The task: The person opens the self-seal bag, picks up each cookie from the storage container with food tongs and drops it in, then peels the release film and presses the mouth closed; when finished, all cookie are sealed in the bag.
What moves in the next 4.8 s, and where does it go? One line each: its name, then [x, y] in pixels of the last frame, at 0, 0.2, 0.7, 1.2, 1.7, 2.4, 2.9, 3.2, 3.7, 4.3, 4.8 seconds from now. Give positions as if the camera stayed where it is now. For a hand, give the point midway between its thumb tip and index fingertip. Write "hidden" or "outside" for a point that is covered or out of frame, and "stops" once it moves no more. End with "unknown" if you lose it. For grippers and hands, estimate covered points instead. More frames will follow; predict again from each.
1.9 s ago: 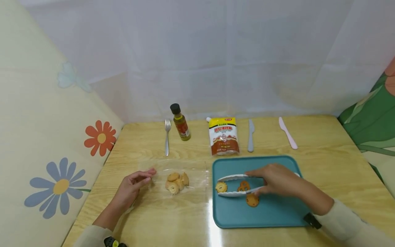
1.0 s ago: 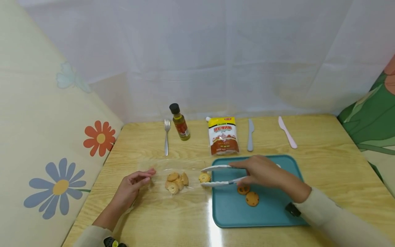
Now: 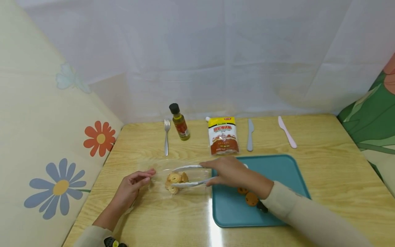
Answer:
white and steel food tongs: [207, 174] [206, 175] [211, 175] [226, 177] [250, 179] [270, 189] [271, 192] [271, 192] [270, 192] [267, 188] [258, 181]
brown pretzel-shaped cookie: [243, 190] [243, 190] [243, 190] [243, 190] [243, 190] [243, 190] [243, 190] [242, 188] [241, 188] [238, 185] [228, 180]
right hand: [189, 174] [189, 175] [194, 174] [213, 176] [234, 179] [255, 188] [255, 192] [255, 193] [254, 193] [251, 188] [241, 182]

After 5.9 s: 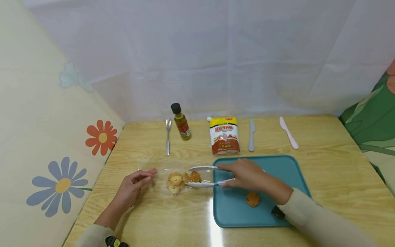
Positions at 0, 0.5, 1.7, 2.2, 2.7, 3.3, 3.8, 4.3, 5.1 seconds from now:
white and steel food tongs: [222, 175] [215, 176] [221, 179] [234, 179] [252, 185] [273, 195] [283, 202] [284, 201] [282, 195]
brown pretzel-shaped cookie: [195, 178] [187, 179] [194, 181] stops
golden chocolate-chip cookie: [253, 199] [253, 199] [253, 199] [253, 199] [253, 199] [253, 199] [253, 199] [253, 197] [251, 191]
right hand: [206, 176] [198, 176] [206, 179] [219, 179] [236, 184] [258, 195] [268, 202] [270, 202] [268, 195]

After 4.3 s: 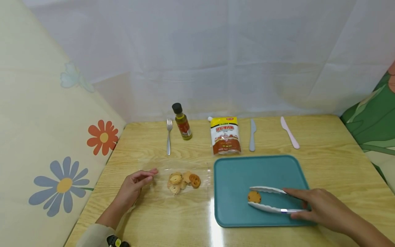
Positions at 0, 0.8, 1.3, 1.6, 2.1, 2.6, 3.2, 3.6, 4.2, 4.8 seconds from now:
white and steel food tongs: [285, 201] [283, 195] [276, 190] [267, 186] [250, 179] [232, 176] [218, 174] [214, 174] [217, 175] [231, 175]
golden chocolate-chip cookie: [254, 197] [252, 191] [245, 187] [236, 185] [220, 180] [202, 179] [188, 177] [185, 177] stops
right hand: [271, 202] [269, 195] [260, 189] [251, 186] [234, 180] [215, 176] [199, 174] [196, 174] [200, 174] [215, 175]

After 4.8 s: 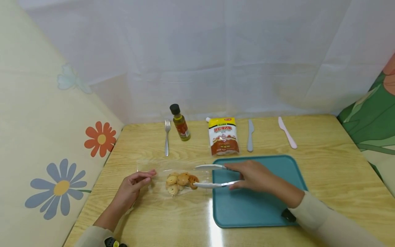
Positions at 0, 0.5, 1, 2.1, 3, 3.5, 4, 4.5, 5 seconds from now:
white and steel food tongs: [229, 176] [250, 176] [277, 179] [340, 181] [341, 184] [344, 183] stops
left hand: [141, 175] [142, 174] [142, 175] [141, 175] [141, 174] [141, 174] [142, 173] [138, 170] [159, 162]
right hand: [214, 176] [234, 175] [263, 177] [321, 169] [324, 172] [327, 171] [322, 167] [272, 163] [223, 161]

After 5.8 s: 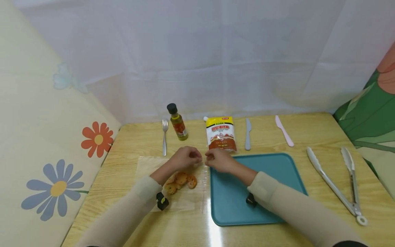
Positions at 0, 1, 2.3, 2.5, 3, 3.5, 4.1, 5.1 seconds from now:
thin clear release film strip: hidden hidden hidden hidden hidden [206, 181] [208, 177] [233, 173]
right hand: [193, 158] [189, 155] [186, 157] [187, 157] [188, 156] [192, 158] [201, 165] [237, 167]

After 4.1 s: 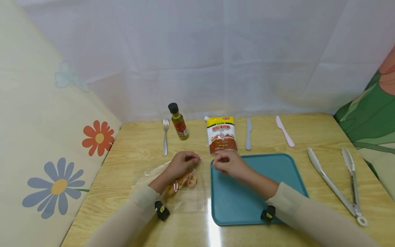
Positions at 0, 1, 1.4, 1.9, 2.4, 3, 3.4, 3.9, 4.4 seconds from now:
thin clear release film strip: [209, 177] [234, 173] [256, 181] [283, 178] [316, 181] [313, 178] [308, 176] [308, 177] hidden
right hand: [202, 165] [238, 167] [250, 161] [272, 155] [313, 157] [298, 158] [291, 152] [289, 149] [252, 162]

